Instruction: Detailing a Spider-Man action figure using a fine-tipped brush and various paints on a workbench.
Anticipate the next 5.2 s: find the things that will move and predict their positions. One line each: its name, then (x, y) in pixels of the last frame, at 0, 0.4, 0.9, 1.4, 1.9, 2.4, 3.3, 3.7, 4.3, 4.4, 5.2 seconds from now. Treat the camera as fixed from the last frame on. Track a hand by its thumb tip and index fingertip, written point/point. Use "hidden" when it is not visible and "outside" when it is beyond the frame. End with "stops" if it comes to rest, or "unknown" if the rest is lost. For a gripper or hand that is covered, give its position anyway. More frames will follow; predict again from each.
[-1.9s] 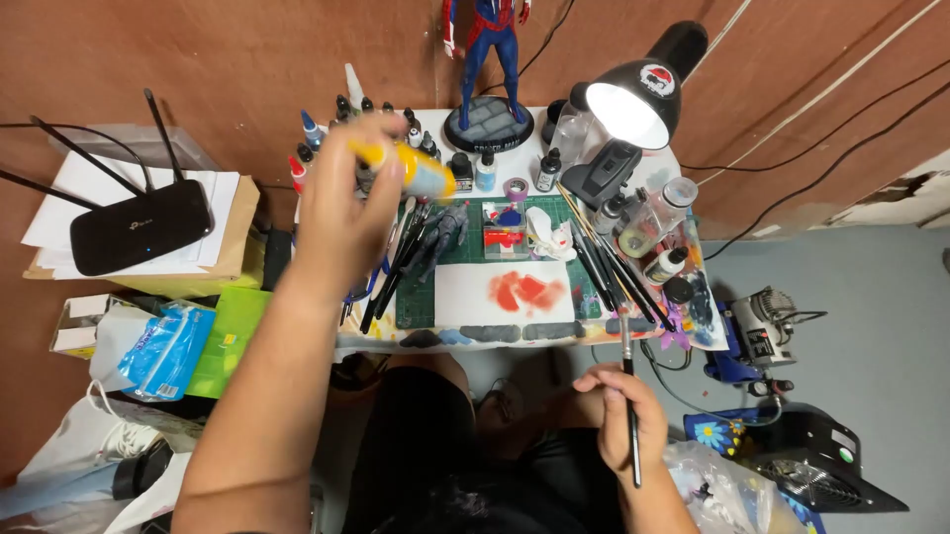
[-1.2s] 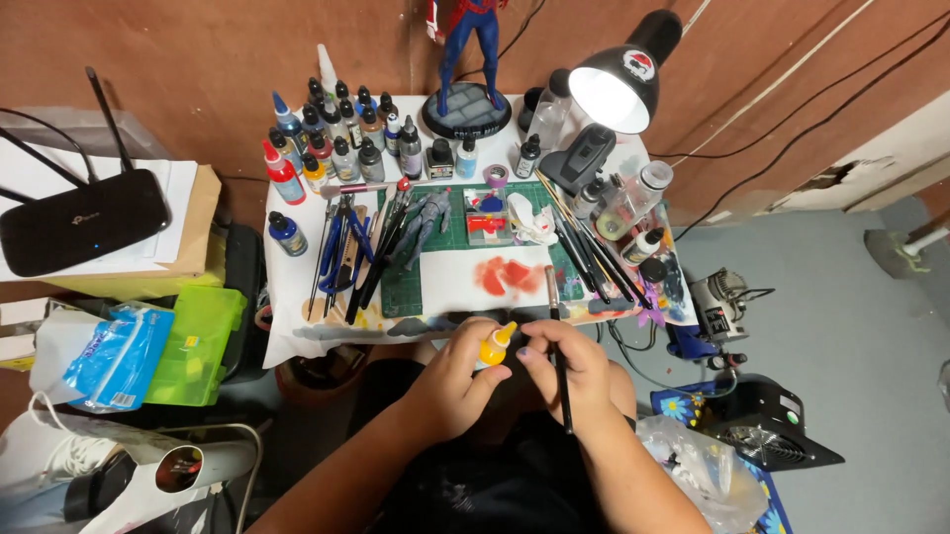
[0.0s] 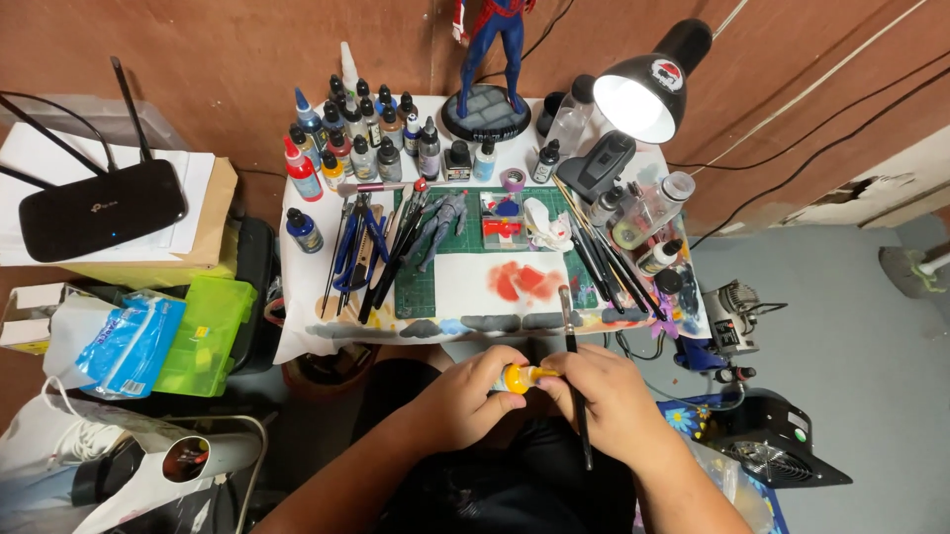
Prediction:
yellow paint bottle: (512, 378) (476, 321) (458, 225) (464, 217) (468, 216) (469, 215) (468, 218) (477, 220) (480, 254) (479, 258) (258, 185)
small yellow bottle cap: (543, 374) (580, 339) (560, 330) (566, 333) (568, 334) (568, 333) (548, 240) (528, 216) (524, 250) (519, 255) (227, 157)
black brush with silver ferrule and red-stained bristles: (576, 378) (614, 351) (589, 340) (597, 342) (599, 343) (599, 343) (581, 252) (562, 229) (550, 258) (547, 259) (606, 322)
left hand: (519, 399)/(522, 367) (485, 335)/(485, 296) (455, 239)/(454, 210) (454, 225)/(457, 203) (456, 222)/(460, 203) (456, 221)/(460, 203) (457, 226)/(463, 202) (473, 230)/(479, 203) (484, 269)/(492, 236) (481, 271)/(491, 240) (269, 194)/(255, 160)
right hand: (543, 381)/(547, 371) (583, 341)/(582, 331) (558, 335)/(560, 322) (565, 336)/(568, 324) (567, 337)/(570, 325) (568, 339)/(571, 327) (553, 244)/(556, 234) (536, 219)/(539, 210) (520, 259)/(522, 254) (520, 259)/(521, 257) (601, 304)/(594, 289)

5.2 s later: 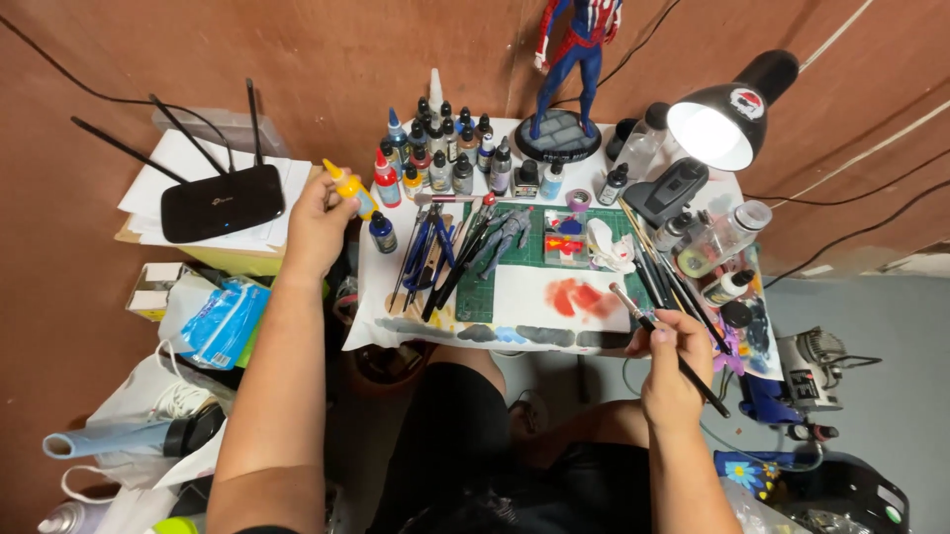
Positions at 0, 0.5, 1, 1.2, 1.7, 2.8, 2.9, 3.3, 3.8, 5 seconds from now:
yellow paint bottle: (352, 191) (378, 200) stops
small yellow bottle cap: (330, 166) (371, 179) stops
black brush with silver ferrule and red-stained bristles: (668, 349) (701, 351) (554, 378) (547, 361) (500, 298) (507, 299) (505, 301) (502, 299) (502, 264) (541, 235)
slim black fine-tipped brush: hidden hidden hidden hidden hidden (650, 279) (649, 275) (684, 262) (628, 278) (605, 267)
left hand: (358, 200)/(351, 170) (372, 218)/(369, 179) (549, 368)/(553, 380) (534, 344)/(527, 367) (510, 288)/(510, 311) (514, 293)/(515, 318) (513, 294)/(513, 320) (508, 288)/(514, 314) (512, 274)/(512, 283) (549, 261)/(534, 246)
right hand: (663, 330)/(658, 314) (683, 329)/(678, 321) (552, 383)/(555, 368) (574, 384)/(559, 360) (677, 316)/(681, 306) (653, 288)/(660, 293) (648, 286)/(660, 292) (675, 278)/(676, 280) (622, 278)/(617, 276) (600, 261)/(594, 261)

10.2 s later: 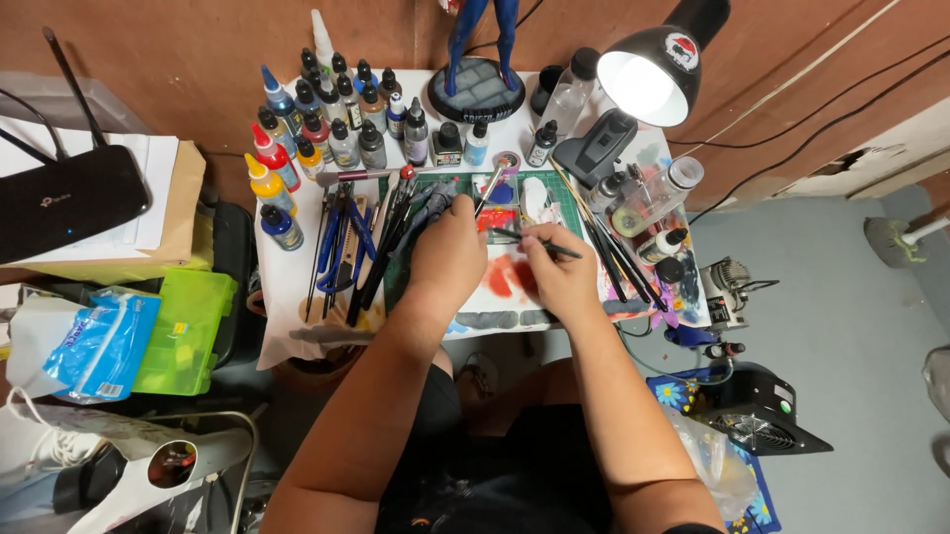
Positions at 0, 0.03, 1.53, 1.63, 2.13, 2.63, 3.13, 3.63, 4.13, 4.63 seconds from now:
black brush with silver ferrule and red-stained bristles: (478, 211) (478, 210) (478, 210) (477, 210) (478, 209) (528, 222) (547, 194) (554, 217) (557, 231) (546, 219)
slim black fine-tipped brush: (537, 242) (542, 242) (546, 239) (551, 238) (591, 240) (589, 272) (594, 280) (592, 279) (591, 276) (611, 292)
crumpled paint-stained white tissue: (539, 205) (539, 205) (539, 205) (539, 205) (539, 205) (539, 205) (553, 223) (566, 227) (570, 236) (570, 218)
left hand: (483, 237)/(468, 222) (483, 237)/(468, 222) (483, 236)/(468, 223) (484, 238)/(468, 224) (486, 237)/(468, 223) (527, 242)/(530, 228) (541, 212)/(539, 196) (544, 231)/(542, 215) (540, 248)/(540, 230) (553, 227)/(547, 217)
right hand: (533, 237)/(525, 232) (533, 237)/(525, 233) (541, 234)/(531, 235) (545, 231)/(536, 233) (590, 238)/(585, 232) (582, 263)/(577, 260) (583, 274)/(579, 271) (583, 272)/(579, 270) (583, 270)/(579, 267) (601, 284)/(601, 270)

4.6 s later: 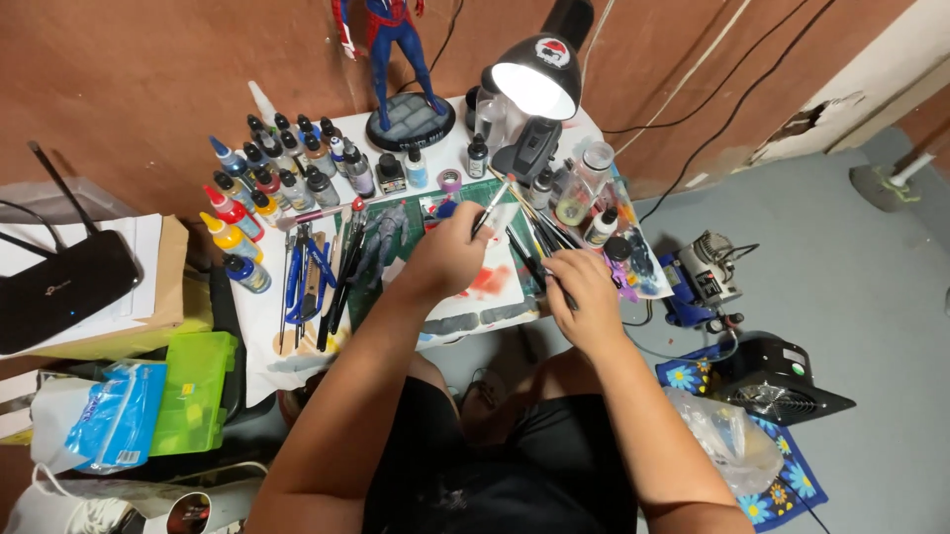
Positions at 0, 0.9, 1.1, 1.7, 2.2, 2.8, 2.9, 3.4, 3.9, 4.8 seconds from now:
black brush with silver ferrule and red-stained bristles: (479, 224) (480, 288) (554, 266) (450, 199) (444, 201) (439, 248) (442, 251) (444, 243) (441, 251) (440, 260)
slim black fine-tipped brush: (555, 280) (502, 263) (502, 263) hidden hidden hidden hidden hidden hidden hidden
crumpled paint-stained white tissue: (502, 220) (469, 216) stops
left hand: (486, 230)/(483, 222) (470, 278)/(487, 278) (455, 305)/(442, 276) (436, 316)/(422, 299) (426, 319)/(420, 308) (414, 318)/(413, 318) (412, 318)/(413, 315) (407, 317)/(410, 314) (422, 311)/(425, 298) (435, 333)/(437, 302)
right hand: (546, 275)/(542, 262) (500, 325)/(499, 307) (568, 281)/(566, 272) (451, 186)/(455, 189) (442, 190)/(448, 194) (432, 246)/(432, 247) (431, 257)/(428, 255) (433, 246)/(431, 249) (425, 257)/(425, 261) (426, 271)/(426, 274)

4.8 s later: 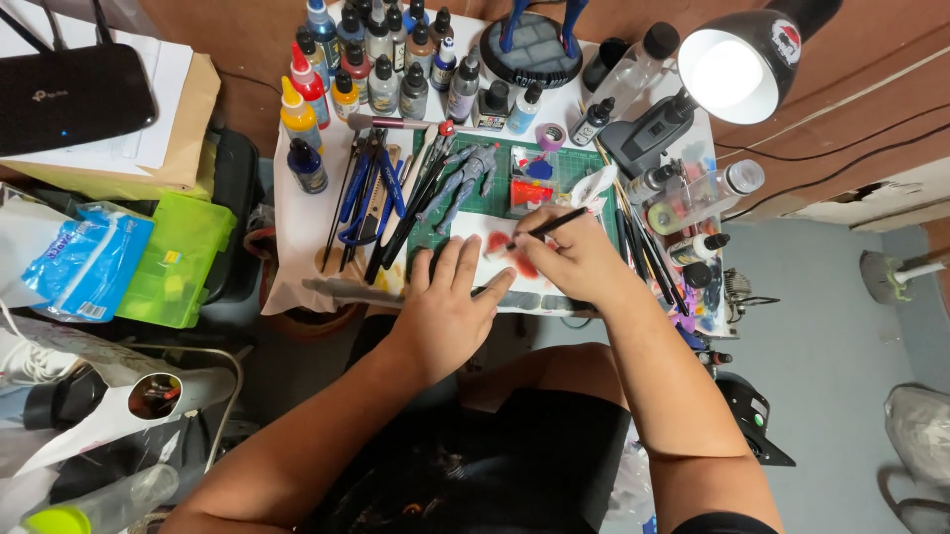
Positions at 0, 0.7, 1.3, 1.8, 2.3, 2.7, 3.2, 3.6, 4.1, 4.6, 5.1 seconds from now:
black brush with silver ferrule and red-stained bristles: (539, 231) (529, 245) (531, 244) (538, 247) (535, 242) (532, 245) (556, 243) (555, 257) (558, 259) (564, 245) (559, 259)
left hand: (495, 303)/(512, 274) (494, 308)/(513, 280) (491, 312)/(514, 286) (491, 312)/(515, 290) (489, 311)/(514, 290) (488, 312)/(514, 290) (483, 314)/(513, 289) (481, 313)/(512, 288) (478, 314)/(497, 283) (477, 315)/(491, 283) (473, 316)/(484, 287)
right hand: (519, 238)/(517, 241) (507, 249)/(503, 254) (510, 244)/(509, 251) (514, 252)/(516, 261) (514, 244)/(511, 250) (507, 247)/(506, 255) (531, 251)/(532, 259) (535, 255)/(536, 265) (535, 258)/(533, 268) (544, 245)/(543, 255) (534, 258)/(536, 262)

